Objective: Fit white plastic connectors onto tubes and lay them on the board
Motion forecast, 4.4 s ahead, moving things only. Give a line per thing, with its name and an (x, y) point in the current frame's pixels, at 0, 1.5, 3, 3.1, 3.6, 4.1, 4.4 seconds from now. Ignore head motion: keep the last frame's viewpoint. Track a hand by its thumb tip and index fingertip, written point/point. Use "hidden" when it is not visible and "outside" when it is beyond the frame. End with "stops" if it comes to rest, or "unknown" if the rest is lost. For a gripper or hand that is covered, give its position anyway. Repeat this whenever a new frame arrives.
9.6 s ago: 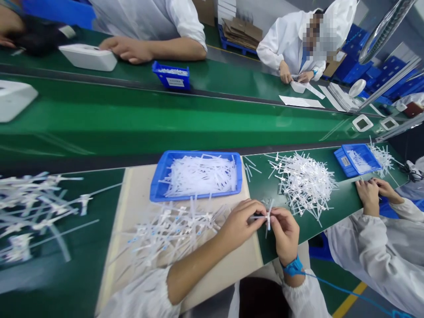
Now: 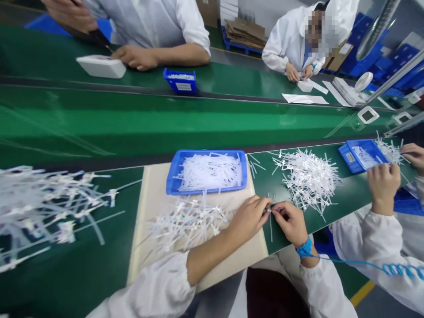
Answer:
right hand: (274, 211)/(272, 212) (274, 210)/(274, 211) (273, 209)/(269, 213) (273, 210)/(269, 213) (273, 211)/(269, 210) (271, 209)/(270, 214) (277, 212)/(271, 203)

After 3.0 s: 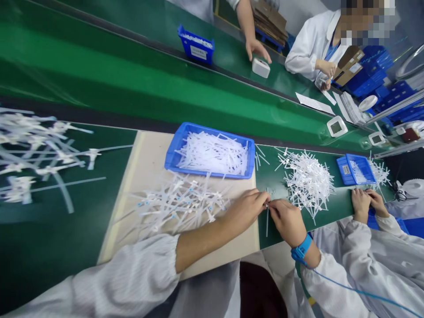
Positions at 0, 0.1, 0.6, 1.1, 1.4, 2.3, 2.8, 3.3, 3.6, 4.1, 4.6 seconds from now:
white cross connector with clear tubes: (268, 205) (267, 205) (269, 205) (269, 205) (269, 206) (273, 209) (274, 210) (272, 212) (271, 210) (263, 197) hidden
left hand: (263, 205)/(266, 205) (263, 204)/(265, 206) (263, 206)/(266, 206) (263, 207)/(265, 207) (261, 208)/(267, 207) (268, 209)/(268, 209) (268, 209)/(267, 210) (268, 210)/(269, 211) (267, 208)/(268, 210) (262, 198)/(258, 198) (218, 193)/(219, 190)
right hand: (271, 206)/(266, 209) (271, 207)/(265, 210) (270, 208)/(267, 206) (268, 205)/(266, 210) (275, 210)/(271, 200) (275, 210)/(273, 206) (277, 213)/(274, 208) (273, 211)/(270, 207) (272, 210)/(268, 206) (279, 208)/(271, 203) (278, 208)/(270, 206)

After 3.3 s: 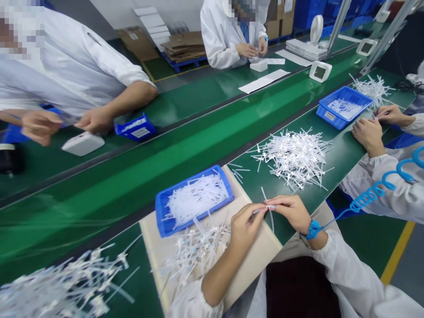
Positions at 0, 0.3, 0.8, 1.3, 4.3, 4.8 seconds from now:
white cross connector with clear tubes: (270, 208) (269, 206) (242, 208) hidden hidden hidden
left hand: (264, 209)/(267, 209) (264, 208)/(267, 208) (238, 210)/(240, 211) (206, 228)/(209, 224) unknown
right hand: (269, 207)/(266, 205) (268, 207)/(265, 205) (272, 201)/(266, 200) (272, 202)/(267, 203) (284, 201)/(286, 207) (288, 189)/(290, 190)

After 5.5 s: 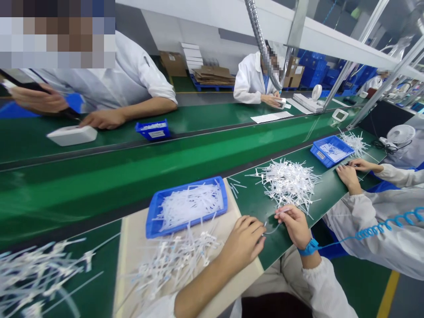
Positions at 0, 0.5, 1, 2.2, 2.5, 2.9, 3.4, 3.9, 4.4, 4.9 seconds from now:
white cross connector with clear tubes: (265, 233) (259, 227) (262, 228) (264, 231) (265, 231) (266, 229) stops
left hand: (260, 236)/(266, 235) (253, 229)/(261, 226) (257, 230)/(258, 231) (259, 230)/(257, 234) (260, 230)/(257, 234) (260, 229)/(257, 233) (262, 230)/(258, 233) (261, 229)/(256, 235) stops
right hand: (279, 213)/(279, 212) (277, 215)/(278, 214) (267, 226)/(266, 225) (263, 226)/(262, 226) (263, 227)/(259, 222) (262, 229)/(259, 228) (263, 226)/(261, 231) (263, 226)/(261, 229) (262, 225)/(261, 232) (259, 225)/(261, 234)

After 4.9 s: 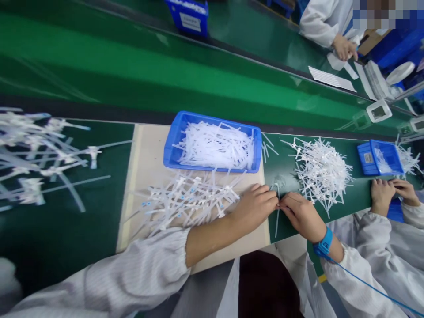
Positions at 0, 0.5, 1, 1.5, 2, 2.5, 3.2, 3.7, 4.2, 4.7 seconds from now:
white cross connector with clear tubes: (278, 205) (283, 199) (288, 210) (286, 211) (287, 211) (287, 211) (289, 212) (291, 209) (252, 204) (239, 199)
left hand: (277, 205)/(271, 211) (281, 201)/(280, 202) (285, 209)/(283, 208) (282, 210)/(282, 211) (286, 212)/(285, 214) (286, 213)/(284, 215) (289, 213)/(289, 217) outside/(337, 300) outside/(282, 314) (279, 317)/(286, 311)
right hand: (281, 204)/(279, 213) (300, 205)/(297, 198) (291, 213)/(284, 204) (290, 213)/(284, 203) (288, 212)/(284, 212) (289, 213)/(285, 213) (286, 212)/(284, 208) (293, 209)/(292, 209) (257, 211)/(254, 205) (246, 204)/(236, 201)

